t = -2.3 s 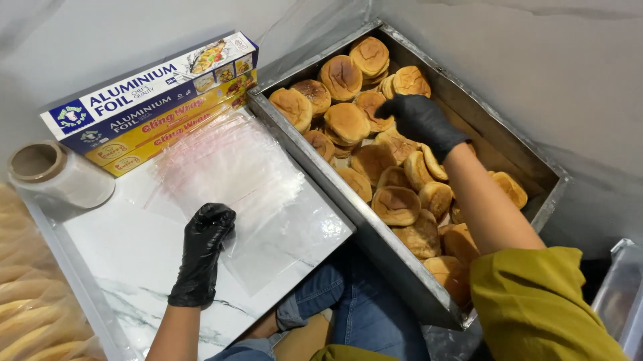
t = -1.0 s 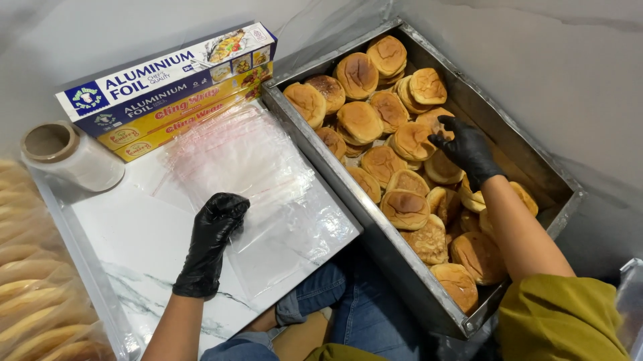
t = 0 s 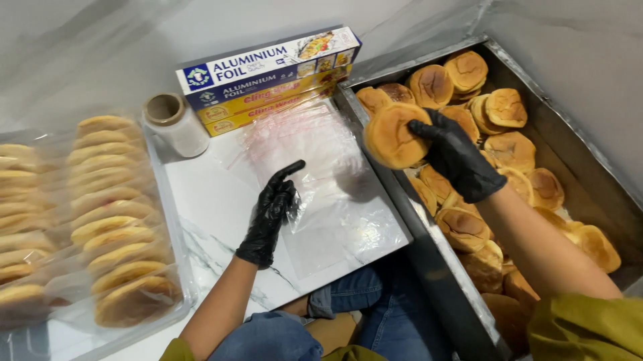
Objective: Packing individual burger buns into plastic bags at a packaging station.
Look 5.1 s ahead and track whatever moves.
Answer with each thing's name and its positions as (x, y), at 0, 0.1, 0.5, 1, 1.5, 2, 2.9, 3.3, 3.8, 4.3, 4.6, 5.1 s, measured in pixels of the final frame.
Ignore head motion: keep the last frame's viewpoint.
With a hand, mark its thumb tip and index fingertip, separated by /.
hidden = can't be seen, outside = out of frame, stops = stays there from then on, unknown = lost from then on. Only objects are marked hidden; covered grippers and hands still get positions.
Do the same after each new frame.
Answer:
golden burger bun: (398, 135) (359, 146) (307, 169) (301, 175) (295, 172) (298, 175) (301, 177) (305, 175) (300, 184) (308, 185) (308, 187) (310, 191)
clear plastic bag: (327, 206) (329, 209) (321, 216) (312, 223) (306, 217) (311, 220) (316, 222) (318, 221) (317, 226) (321, 228) (327, 231) (326, 233)
left hand: (289, 192)/(297, 162) (296, 191)/(304, 176) (302, 191)/(304, 193) (297, 185)/(296, 185) (286, 178)/(289, 174) (299, 183)/(299, 183) (298, 188)/(296, 184) (300, 194)/(300, 192) (307, 207)/(302, 200) (315, 203)/(310, 196) stops
right hand: (403, 121)/(408, 106) (366, 128)/(368, 116) (313, 146)/(312, 140) (318, 153)/(310, 130) (338, 143)/(351, 107) (297, 202)/(310, 134) (298, 212)/(302, 140) (325, 163)/(324, 127) (299, 222)/(276, 189) (311, 183)/(305, 134) (298, 233)/(275, 198) (305, 193)/(291, 155)

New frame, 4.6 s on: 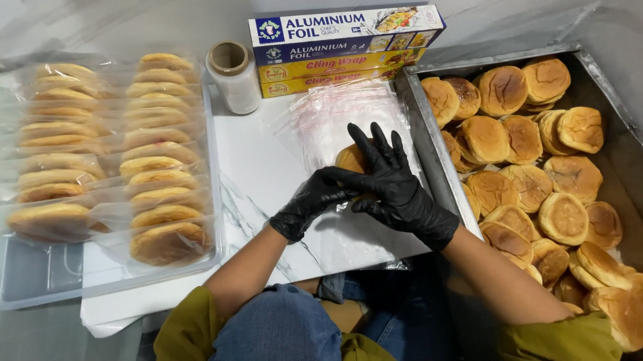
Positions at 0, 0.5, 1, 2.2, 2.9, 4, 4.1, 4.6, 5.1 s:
golden burger bun: (362, 168) (364, 173) (364, 166) (431, 111) (384, 134) (370, 164) (370, 165) (367, 186) (370, 175)
clear plastic bag: (368, 218) (370, 220) (371, 215) (384, 207) (377, 200) (367, 197) (367, 197) (366, 204) (368, 193)
left hand: (362, 191)/(361, 177) (366, 189)/(362, 179) (366, 185)/(359, 177) (357, 186)/(362, 166) (354, 182)/(358, 178) (336, 165)/(335, 155) (333, 165)/(337, 158) (338, 162)/(338, 156) (354, 159)/(336, 137)
right hand: (346, 213)/(328, 172) (360, 173)/(354, 130) (382, 143)/(379, 135) (435, 109)/(436, 104) (390, 130)/(408, 96) (380, 159)/(376, 120) (371, 178)/(371, 125) (374, 162)/(363, 142) (369, 175)/(370, 141)

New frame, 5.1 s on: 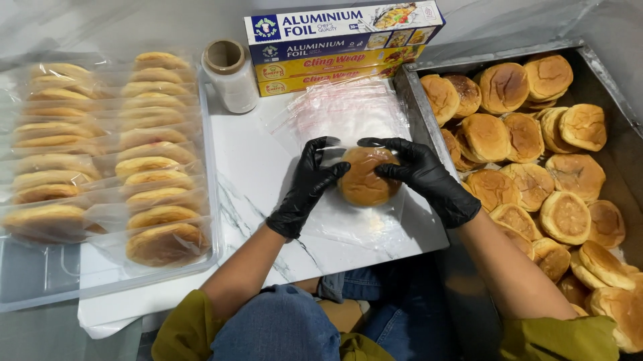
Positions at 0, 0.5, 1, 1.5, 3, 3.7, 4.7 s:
golden burger bun: (369, 176) (367, 176) (363, 181) (358, 187) (359, 189) (357, 191) (376, 161)
clear plastic bag: (367, 195) (367, 193) (363, 193) (359, 190) (361, 180) (360, 176) (382, 151)
left hand: (352, 160)/(335, 137) (363, 178)/(350, 147) (358, 176)/(347, 145) (363, 182)/(349, 146) (364, 190)/(359, 156) (365, 193)/(357, 151) (354, 188)/(351, 160)
right hand: (368, 176)/(369, 142) (372, 154)/(376, 142) (364, 171)/(368, 146) (361, 186)/(363, 158) (366, 171)/(371, 139) (370, 161)/(374, 126) (400, 120)/(394, 118)

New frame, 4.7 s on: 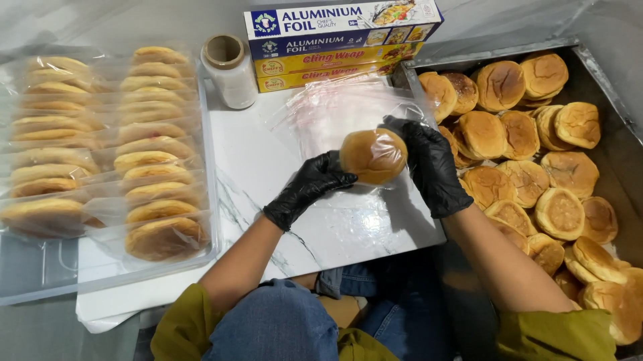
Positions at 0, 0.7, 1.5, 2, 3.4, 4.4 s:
golden burger bun: (374, 156) (369, 163) (355, 162) (348, 166) (372, 142) (350, 167)
clear plastic bag: (380, 146) (374, 153) (361, 152) (357, 156) (376, 134) (350, 158)
left hand: (352, 183)/(349, 155) (350, 153)/(353, 131) (337, 136)/(344, 130) (332, 136)/(339, 130) (345, 160)/(335, 147) (321, 136)/(334, 130)
right hand: (398, 116)/(392, 114) (395, 123)/(386, 122) (398, 128)/(400, 126) (389, 126)/(393, 114) (381, 136)/(390, 129) (389, 130)/(382, 129)

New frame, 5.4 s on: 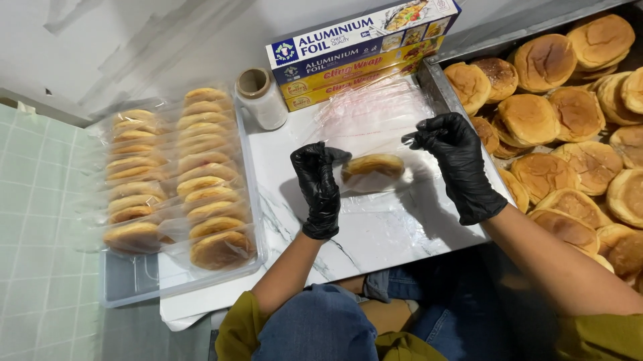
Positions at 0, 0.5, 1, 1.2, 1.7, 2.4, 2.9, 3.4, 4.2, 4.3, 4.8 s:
clear plastic bag: (372, 164) (381, 170) (374, 170) (375, 170) (370, 169) (378, 160) (375, 163) (372, 166) (378, 174) stops
left hand: (340, 155)/(320, 136) (342, 159)/(343, 151) (340, 155)/(337, 150) (341, 155)/(337, 152) (339, 152)/(332, 147) (351, 152)/(340, 145) (344, 150)/(337, 145) (336, 149)/(334, 146) (352, 147)/(345, 149) (349, 147)/(341, 149) (339, 148)/(338, 152)
right hand: (410, 130)/(423, 123) (418, 137)/(427, 137) (404, 143)/(406, 125) (410, 137)/(410, 127) (397, 147)/(399, 115) (408, 133)/(409, 117) (411, 140)/(411, 124) (411, 138)/(412, 134) (416, 128)/(412, 131) stops

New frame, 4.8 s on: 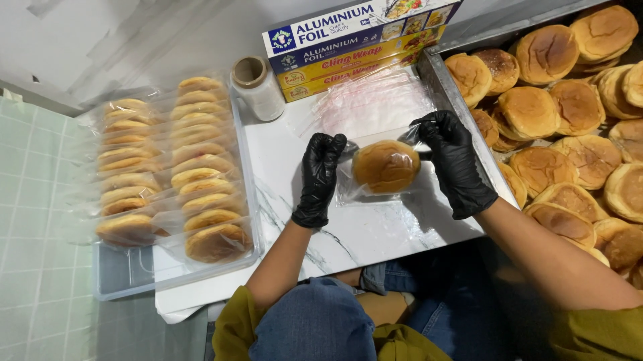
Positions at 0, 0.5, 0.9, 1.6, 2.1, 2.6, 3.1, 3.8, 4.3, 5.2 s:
golden burger bun: (386, 166) (388, 173) (390, 170) (383, 165) (382, 167) (378, 163) (377, 163) (378, 165) (380, 161) (390, 151)
clear plastic bag: (382, 166) (385, 172) (387, 168) (387, 161) (385, 165) (381, 163) (378, 162) (380, 163) (383, 161) (393, 149)
left hand: (339, 140)/(338, 144) (340, 149)/(338, 137) (381, 163)/(364, 139) (364, 152)/(352, 133) (368, 155)/(355, 140) (362, 153)/(349, 135) (368, 157)/(352, 137) (368, 159)/(354, 139) (347, 140)/(343, 133) (340, 158)/(351, 152)
right hand: (416, 119)/(416, 121) (417, 123)/(417, 127) (421, 124)/(419, 125) (431, 118)/(434, 104) (415, 133)/(415, 117) (418, 135)/(416, 120) (407, 131)/(408, 120) (393, 155)/(387, 135) (371, 155)/(391, 149) (387, 141)/(398, 122)

